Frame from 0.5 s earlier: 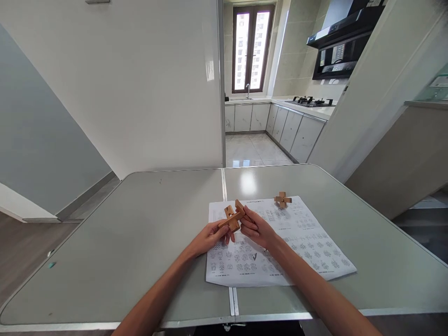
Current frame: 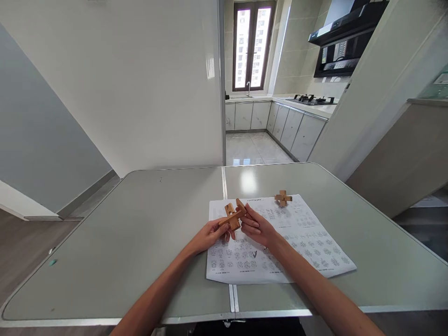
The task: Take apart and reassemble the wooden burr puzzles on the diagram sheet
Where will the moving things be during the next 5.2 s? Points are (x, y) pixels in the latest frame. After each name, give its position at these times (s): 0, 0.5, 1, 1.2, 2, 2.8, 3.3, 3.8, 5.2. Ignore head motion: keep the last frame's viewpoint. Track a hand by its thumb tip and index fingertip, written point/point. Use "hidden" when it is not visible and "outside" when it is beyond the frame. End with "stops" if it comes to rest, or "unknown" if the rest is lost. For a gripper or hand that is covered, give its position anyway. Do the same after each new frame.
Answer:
dark wooden cross puzzle: (232, 217) (233, 218) (230, 213) (230, 214) (223, 219) (226, 220) (244, 198) (266, 194) (268, 192)
left hand: (231, 225)/(235, 236) (231, 225)/(234, 237) (228, 220)/(233, 229) (228, 221)/(233, 230) (234, 232)/(225, 202) (236, 237)/(227, 205) (228, 219)/(222, 201) (228, 218)/(225, 211) (227, 220)/(228, 218)
right hand: (245, 204)/(238, 215) (246, 205)/(241, 217) (241, 205)/(241, 213) (241, 206)/(240, 213) (233, 216)/(231, 219) (233, 215)/(232, 217) (247, 202)/(247, 203) (262, 196)/(264, 193) (252, 198)/(252, 202)

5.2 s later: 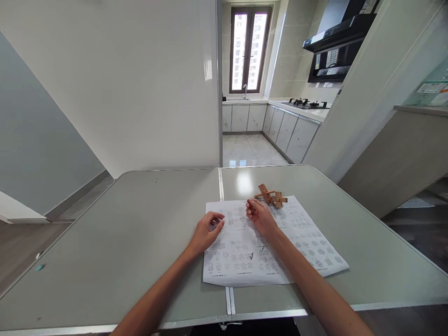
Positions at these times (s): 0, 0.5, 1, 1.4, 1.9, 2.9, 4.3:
right hand: (249, 199)/(249, 203) (249, 199)/(249, 203) (249, 200)/(250, 203) (249, 199)/(250, 203) (249, 199)/(250, 203) (259, 194)/(257, 199) (276, 195)/(273, 198)

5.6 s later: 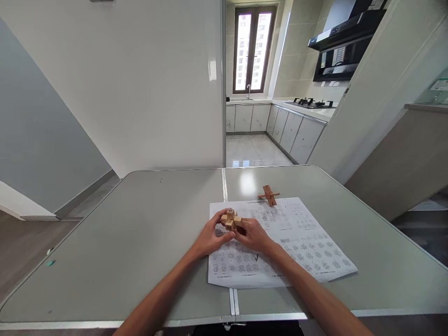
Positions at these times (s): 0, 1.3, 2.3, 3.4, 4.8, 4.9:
light wooden burr puzzle: (231, 220) (226, 224) (227, 222) (237, 214) (228, 223) (222, 220)
left hand: (234, 234)/(231, 210) (233, 232)/(229, 214) (236, 234)/(231, 212) (223, 217)/(214, 204) (229, 230)/(229, 214) (225, 225)/(221, 209)
right hand: (231, 230)/(232, 234) (232, 222)/(232, 222) (235, 217)/(239, 226) (245, 205)/(249, 218) (238, 212)/(241, 227) (240, 210)/(242, 223)

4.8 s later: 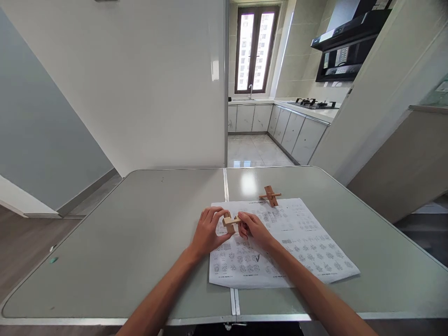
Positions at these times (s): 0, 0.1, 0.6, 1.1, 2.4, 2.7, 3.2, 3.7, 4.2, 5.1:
light wooden burr puzzle: (230, 222) (223, 218) (206, 214) (209, 215) (216, 219) (216, 219) (215, 218) (216, 221) (217, 221) (214, 213)
light notched wooden bar: (232, 221) (233, 216) (234, 210) (232, 214) (225, 221) (224, 221) (224, 220) (224, 224) (225, 223) hidden
left hand: (230, 229)/(230, 213) (227, 224)/(222, 208) (211, 220)/(201, 211) (216, 225)/(205, 213) (224, 227)/(216, 209) (224, 227)/(216, 209) (222, 224)/(215, 211) (224, 229)/(216, 213) (224, 230)/(217, 212) (223, 219)/(212, 203)
right hand: (239, 211)/(242, 226) (242, 209)/(243, 222) (237, 212)/(239, 214) (236, 216)/(239, 217) (231, 228)/(228, 224) (232, 227)/(227, 224) (232, 228)/(227, 223) (231, 230)/(223, 223) (229, 227)/(225, 224) (261, 194)/(256, 197)

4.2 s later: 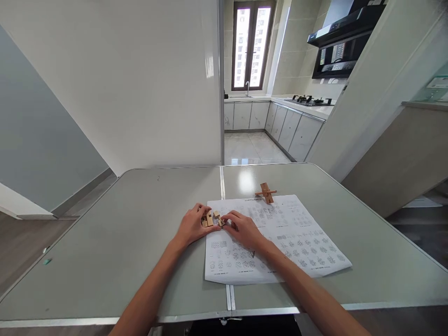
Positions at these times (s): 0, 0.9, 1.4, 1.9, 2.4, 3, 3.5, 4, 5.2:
dark wooden cross puzzle: (266, 193) (266, 193) (267, 190) (226, 209) (225, 207) (223, 207) (220, 217) (219, 220) (220, 220)
light wooden burr puzzle: (212, 219) (208, 212) (207, 211) stops
left hand: (221, 228)/(213, 210) (220, 217)/(208, 201) (216, 213)/(208, 203) (220, 217)/(221, 206) (219, 216)/(219, 214) (222, 218)/(214, 205) (228, 228)/(221, 204) (229, 234)/(224, 205) (231, 237)/(224, 207)
right hand: (226, 225)/(221, 222) (256, 192)/(252, 195) (261, 190)/(261, 193) (226, 220)/(229, 228) (230, 212)/(231, 220) (232, 212)/(228, 215) (226, 221)/(223, 223) (230, 214)/(230, 220) (232, 213)/(233, 216)

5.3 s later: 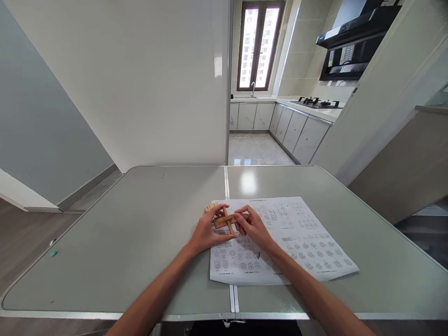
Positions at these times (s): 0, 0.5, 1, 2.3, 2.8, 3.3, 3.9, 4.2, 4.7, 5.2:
dark wooden cross puzzle: (225, 220) (224, 219) (218, 212) (210, 196) (219, 201) (226, 207) (226, 208) (227, 206) (209, 196) (220, 218)
dark notched wooden slat: hidden (233, 217) (228, 207) (230, 208) (218, 230) (223, 229) stops
dark slotted wooden slat: hidden hidden hidden hidden hidden hidden (228, 217) (231, 217) (225, 219) (236, 203)
left hand: (235, 238)/(229, 208) (232, 233)/(227, 204) (228, 222)/(219, 199) (206, 200)/(211, 209) (216, 207)/(219, 211) (220, 214)/(224, 214) (218, 213)/(219, 209) (219, 213)/(222, 209) (204, 204)/(207, 204) (221, 213)/(223, 218)
right hand: (236, 214)/(237, 217) (238, 211)/(239, 215) (242, 208)/(233, 215) (243, 206)/(242, 215) (230, 222)/(229, 226) (242, 209)/(236, 221) (228, 220)/(240, 232) (231, 220)/(240, 233) (229, 227)/(237, 238) (240, 208)/(241, 220)

